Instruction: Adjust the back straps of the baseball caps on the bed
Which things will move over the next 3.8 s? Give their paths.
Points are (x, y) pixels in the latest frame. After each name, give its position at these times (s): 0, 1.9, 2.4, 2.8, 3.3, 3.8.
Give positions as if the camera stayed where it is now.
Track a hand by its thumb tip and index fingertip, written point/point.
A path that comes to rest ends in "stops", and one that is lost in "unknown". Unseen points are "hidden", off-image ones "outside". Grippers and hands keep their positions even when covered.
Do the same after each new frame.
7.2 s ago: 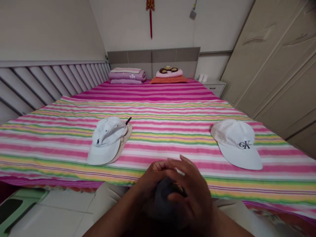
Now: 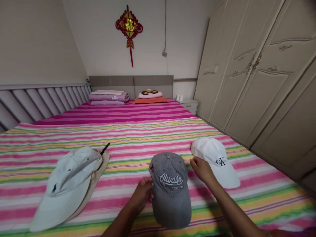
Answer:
gray "Always" baseball cap: (170, 188) (180, 183) (189, 165) stops
left hand: (156, 183)/(156, 182) (174, 151)/(179, 149) (182, 141)/(187, 138) (184, 143)/(189, 139) (165, 150)/(166, 152) (169, 148)/(171, 149)

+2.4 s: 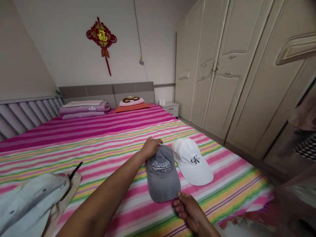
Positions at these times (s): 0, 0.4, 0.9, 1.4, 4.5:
gray "Always" baseball cap: (162, 172) (163, 173) (161, 173) (162, 172) (151, 183)
white baseball cap with polo logo: (27, 205) (27, 205) (27, 205) (27, 205) outside
left hand: (158, 147)/(163, 144) (160, 149)/(165, 144) (144, 159)/(146, 161) (148, 156)/(151, 157) outside
right hand: (175, 190)/(178, 197) (177, 191)/(178, 199) (168, 192)/(172, 201) (170, 192)/(175, 199) unknown

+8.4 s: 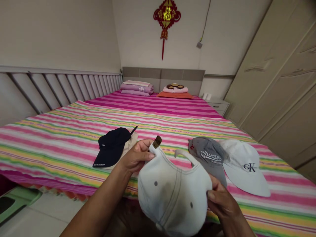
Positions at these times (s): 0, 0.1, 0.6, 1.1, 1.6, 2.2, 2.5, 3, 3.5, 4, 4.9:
white baseball cap with polo logo: (173, 194) (172, 196) (179, 201) (175, 206) (172, 207) (171, 200) (171, 199) (169, 204) (168, 203) (168, 205) (167, 207)
left hand: (153, 156)/(156, 148) (154, 157)/(157, 149) (169, 156)/(171, 145) (172, 159)/(171, 150) (162, 158)/(168, 151) (155, 151)/(160, 144) (155, 153)/(160, 145) (162, 161)/(169, 152) (161, 161)/(168, 151) (163, 165)/(171, 153) (164, 168)/(170, 154)
right hand: (208, 193)/(194, 175) (212, 189)/(190, 172) (215, 176)/(199, 160) (219, 166)/(214, 166) (200, 165)/(200, 170) (187, 162)/(188, 167) (186, 158)/(183, 164) (178, 162)/(178, 168) (176, 160)/(179, 168) (175, 164)/(180, 170) (173, 166)/(178, 174)

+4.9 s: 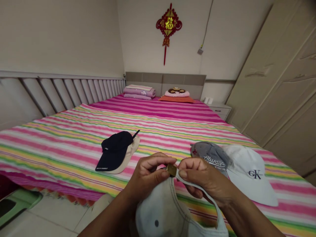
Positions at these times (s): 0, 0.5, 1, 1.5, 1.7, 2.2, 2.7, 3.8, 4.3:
white baseball cap with polo logo: (173, 213) (172, 215) (171, 215) (170, 216) (169, 214) (167, 217) (171, 218) (173, 221) (177, 225)
left hand: (170, 173)/(174, 159) (171, 176)/(173, 165) (169, 177)/(171, 166) (171, 180)/(173, 169) (169, 178)/(172, 168) (169, 180)/(172, 169) (162, 172)/(167, 171) (163, 177)/(166, 172) (172, 190)/(171, 178)
right hand: (178, 171)/(183, 179) (176, 170)/(179, 179) (180, 170)/(179, 184) (176, 174)/(178, 183) (177, 173)/(180, 183) (173, 174)/(176, 184) (172, 171)/(174, 184) (186, 176)/(180, 194) (179, 183)/(186, 190)

